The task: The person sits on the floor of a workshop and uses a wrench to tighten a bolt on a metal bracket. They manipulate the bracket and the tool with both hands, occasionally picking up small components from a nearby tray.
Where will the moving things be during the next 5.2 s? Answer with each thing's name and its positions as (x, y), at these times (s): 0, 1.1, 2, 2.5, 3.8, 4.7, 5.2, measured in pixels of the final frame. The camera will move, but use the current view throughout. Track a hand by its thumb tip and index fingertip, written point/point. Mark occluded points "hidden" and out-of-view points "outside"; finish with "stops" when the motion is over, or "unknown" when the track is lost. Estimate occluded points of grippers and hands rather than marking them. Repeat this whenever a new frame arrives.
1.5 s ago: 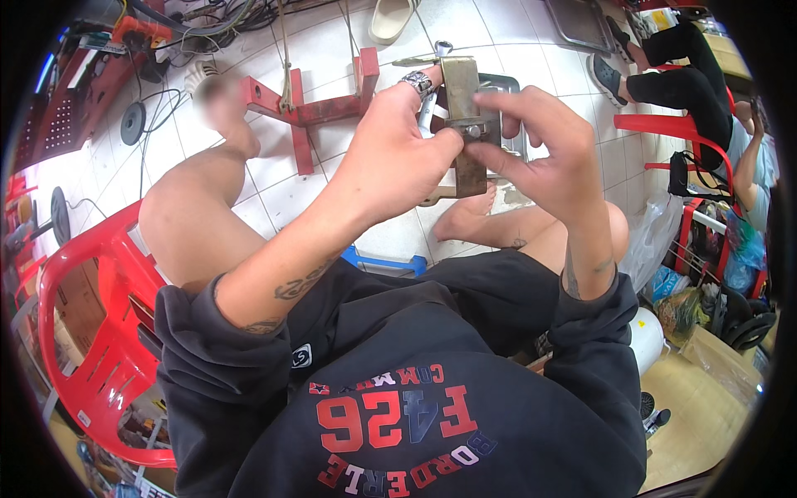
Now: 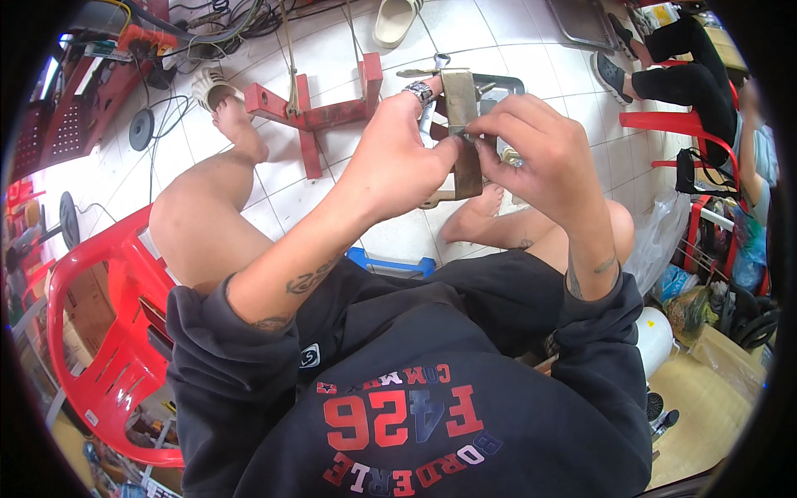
metal bracket with bolted slotted plate: (463, 132) (473, 148) (467, 119) (458, 125) (476, 126) (489, 127) (494, 121)
steel ring wrench: (428, 112) (446, 113) (540, 106) (487, 123) (510, 125) (533, 132) (543, 128)
left hand: (455, 141)/(464, 100) (480, 155)/(481, 88) (458, 120)/(437, 65) (446, 135)/(424, 70) (445, 82)/(488, 91) (481, 124)/(507, 102) (488, 119)/(511, 77)
right hand: (487, 146)/(482, 130) (495, 76)/(460, 79) (498, 113)/(504, 89) (477, 135)/(473, 111) (482, 138)/(485, 111) (497, 136)/(503, 108) (500, 133)/(512, 103)

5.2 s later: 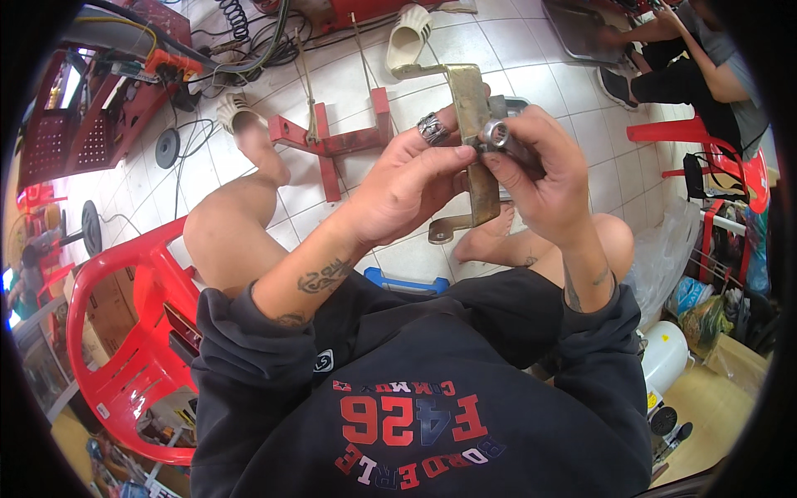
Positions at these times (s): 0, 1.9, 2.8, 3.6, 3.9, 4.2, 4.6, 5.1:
metal bracket with bolted slotted plate: (476, 147) (467, 124) (455, 135) stops
steel ring wrench: (519, 149) (503, 136) (490, 138) (499, 140) (499, 133) (493, 129) (493, 125) (493, 133)
left hand: (467, 147)/(490, 106) (459, 137)/(464, 91) (450, 134)/(458, 97) (457, 136)/(461, 92) (452, 132)/(457, 92) (458, 136)/(457, 91) (457, 136)/(454, 83) (454, 137)/(455, 81)
right hand: (482, 157)/(489, 130) (479, 146)/(482, 131) (470, 142)/(480, 136) (474, 147)/(475, 130) (474, 142)/(479, 125) (473, 138)/(478, 129) (469, 135)/(474, 127) (470, 136)/(472, 122)

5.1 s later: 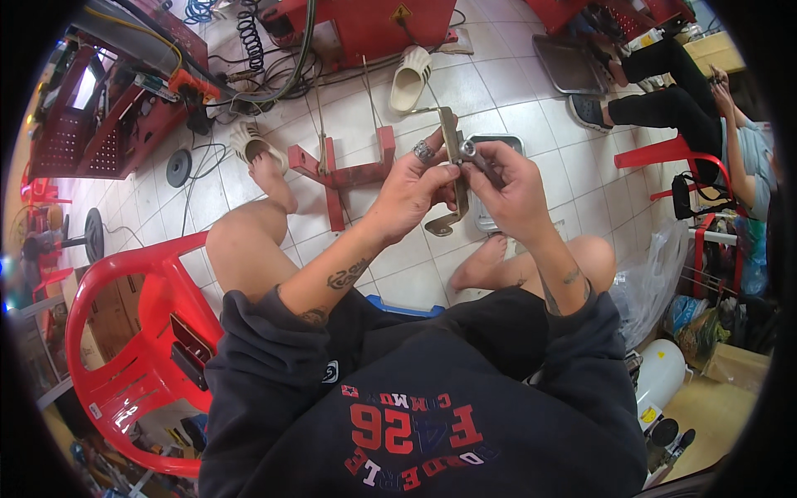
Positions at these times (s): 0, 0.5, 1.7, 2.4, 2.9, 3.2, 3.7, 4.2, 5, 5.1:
metal bracket with bolted slotted plate: (455, 164) (460, 168) (457, 170) (466, 178) (465, 179) (467, 181) (462, 179) (459, 179) (473, 198) (474, 201)
steel ring wrench: (484, 166) (483, 160) (518, 154) (505, 162) (506, 159) (507, 159) (507, 159) (503, 159) (518, 175) (518, 175)
left hand: (453, 169)/(454, 122) (455, 170)/(457, 124) (454, 173)/(468, 147) (459, 167)/(479, 168) (456, 170)/(472, 171) (457, 174)/(477, 170) (444, 162)/(467, 165) (437, 159)/(463, 161) (473, 222)/(479, 170) (478, 227)/(481, 172)
right hand: (466, 168)/(468, 157) (465, 166)/(469, 161) (506, 157)/(502, 138) (488, 173)/(481, 170) (492, 171)/(483, 167) (493, 173)/(486, 167) (484, 178)/(485, 162) (483, 174)/(480, 158) (509, 182)/(495, 182) (507, 183)/(495, 183)

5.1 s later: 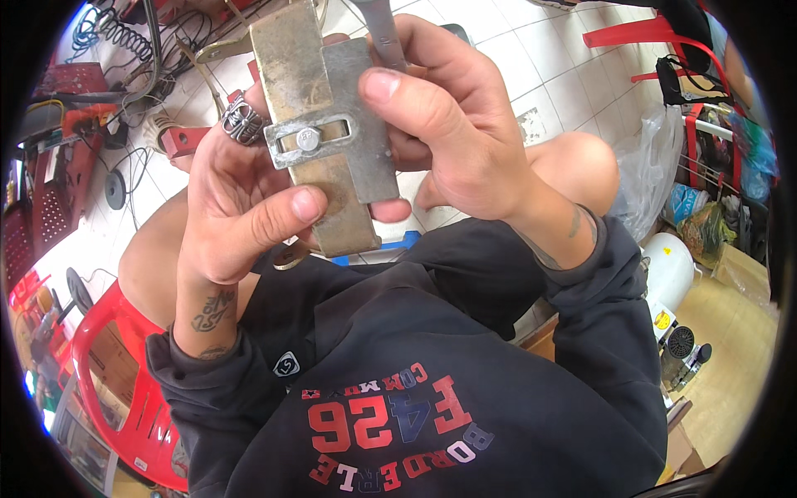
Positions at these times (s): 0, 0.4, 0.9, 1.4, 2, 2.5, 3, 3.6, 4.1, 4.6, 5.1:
metal bracket with bolted slotted plate: (314, 137) (322, 140) (327, 139) (327, 131) (326, 129) (318, 127) (320, 124) (324, 125) (318, 131) (322, 137) (321, 116)
steel ring wrench: (391, 55) (401, 60) (399, 63) (395, 56) (401, 51) (403, 54) (406, 56) (411, 60) (407, 59) (409, 58) (446, 40)
left hand: (323, 190)/(340, 74) (256, 144)/(340, 82) (264, 133)/(337, 78) (258, 132)/(344, 70) (268, 129)/(340, 80) (256, 113)/(331, 69) (239, 108)/(326, 67) (290, 135)/(341, 78) (271, 134)/(310, 76) (293, 137)/(337, 85) (289, 130)/(327, 97)
right hand: (365, 78)/(350, 86) (367, 100)/(329, 69) (378, 99)/(333, 76) (374, 78)/(360, 85) (377, 74)/(356, 84) (371, 82)/(334, 63) (361, 73)/(345, 78) (362, 78)/(363, 86) (359, 85)/(351, 89) (373, 87)/(358, 110) (383, 47)/(382, 50)

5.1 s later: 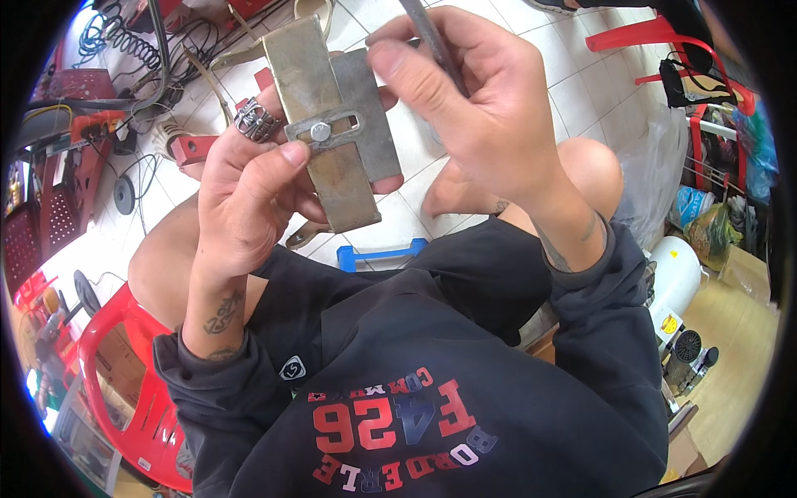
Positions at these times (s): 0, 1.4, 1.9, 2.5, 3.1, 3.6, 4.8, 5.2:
metal bracket with bolted slotted plate: (324, 128) (334, 116) (335, 118) (328, 122) (330, 115) (321, 115) (352, 153) (355, 160)
steel ring wrench: (441, 52) (435, 23) (433, 82) (377, 104) (373, 141) (356, 137) (390, 157) (415, 135)
left hand: (294, 141)/(330, 109) (294, 118)/(343, 72) (295, 120)/(340, 78) (288, 119)/(320, 81) (307, 123)/(328, 91) (292, 126)/(316, 90) (331, 166)/(359, 127) (354, 177)/(373, 138)
right hand: (380, 61)/(381, 63) (426, 44)/(415, 21) (395, 118)/(366, 70) (379, 118)/(352, 83) (374, 123)/(340, 111) (359, 112)/(336, 102) (397, 156)/(374, 125) (402, 143)/(420, 91)

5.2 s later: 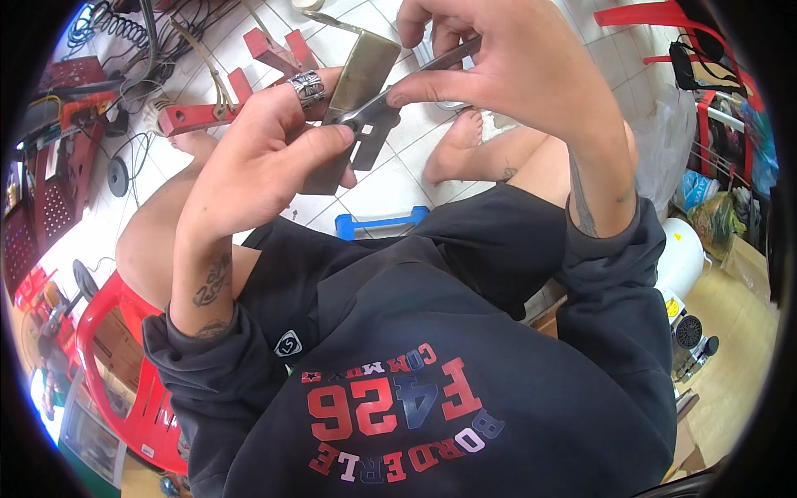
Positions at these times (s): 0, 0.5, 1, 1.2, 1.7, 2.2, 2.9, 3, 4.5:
metal bracket with bolted slotted plate: (350, 112) (277, 58) (304, 82) (291, 69) (307, 66) (347, 72) (365, 72) (370, 72) (358, 97)
steel ring wrench: (417, 80) (364, 28) (375, 112) (357, 103) (371, 110) (413, 83) (445, 71) (448, 71) (417, 87)
left hand: (348, 129)/(370, 89) (286, 50)/(302, 28) (301, 87)/(314, 38) (294, 75)/(311, 34) (317, 70)/(317, 24) (361, 81)/(362, 32) (379, 104)/(374, 37) (382, 106)/(377, 40) (363, 111)/(369, 67)
right hand: (403, 88)/(423, 33) (367, 55)/(404, 19) (382, 144)/(432, 170) (352, 134)/(415, 156) (346, 154)/(369, 159) (408, 86)/(451, 98) (444, 71)/(476, 58) (444, 72)/(478, 57) (422, 100)/(446, 93)

